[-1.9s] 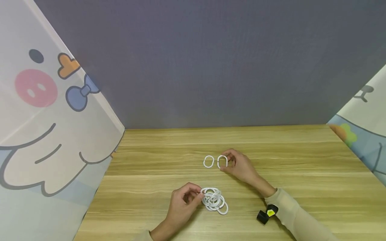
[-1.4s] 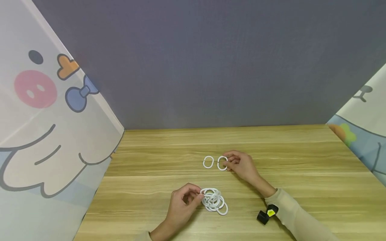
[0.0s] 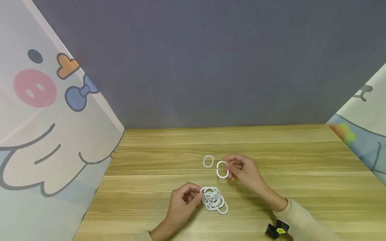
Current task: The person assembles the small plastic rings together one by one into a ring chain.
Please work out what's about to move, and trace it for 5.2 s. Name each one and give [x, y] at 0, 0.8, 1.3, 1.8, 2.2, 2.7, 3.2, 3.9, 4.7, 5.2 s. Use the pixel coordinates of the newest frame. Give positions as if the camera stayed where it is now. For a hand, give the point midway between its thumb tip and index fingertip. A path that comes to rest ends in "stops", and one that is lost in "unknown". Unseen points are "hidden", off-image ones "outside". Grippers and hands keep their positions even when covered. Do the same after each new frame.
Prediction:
white plastic ring: [223, 169] [218, 181] [215, 187] [216, 187] [218, 183] [219, 179] [217, 177] [212, 184] [207, 189] [207, 190]
right hand: [225, 167] [220, 178] [216, 184] [216, 184] [220, 181] [225, 179] [225, 181] [219, 192] [216, 194] [220, 176]

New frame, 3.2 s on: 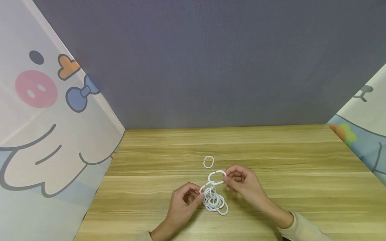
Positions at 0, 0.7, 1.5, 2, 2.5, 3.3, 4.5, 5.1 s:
white plastic ring: [217, 177] [212, 184] [208, 190] stops
right hand: [225, 182] [219, 193] [216, 194] [220, 176] [215, 166] [209, 159] [208, 165] [213, 160]

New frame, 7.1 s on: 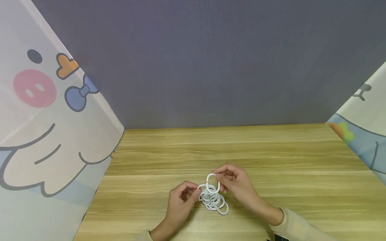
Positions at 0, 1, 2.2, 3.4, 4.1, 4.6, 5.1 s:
white plastic ring: [206, 189] [207, 189] [206, 188] [200, 190] [199, 189] [195, 183] [194, 179]
white plastic ring: [213, 183] [214, 185] [207, 180] [200, 183] [198, 181] [192, 176] [185, 173]
chain of white plastic rings: [213, 200] [214, 200] [213, 199] [212, 199] [215, 200] [220, 192] [223, 184]
left hand: [199, 194] [200, 194] [199, 193] [194, 190] [191, 187] [185, 180] [177, 178]
right hand: [215, 179] [215, 181] [214, 187] [223, 203] [233, 207] [242, 195] [251, 183]

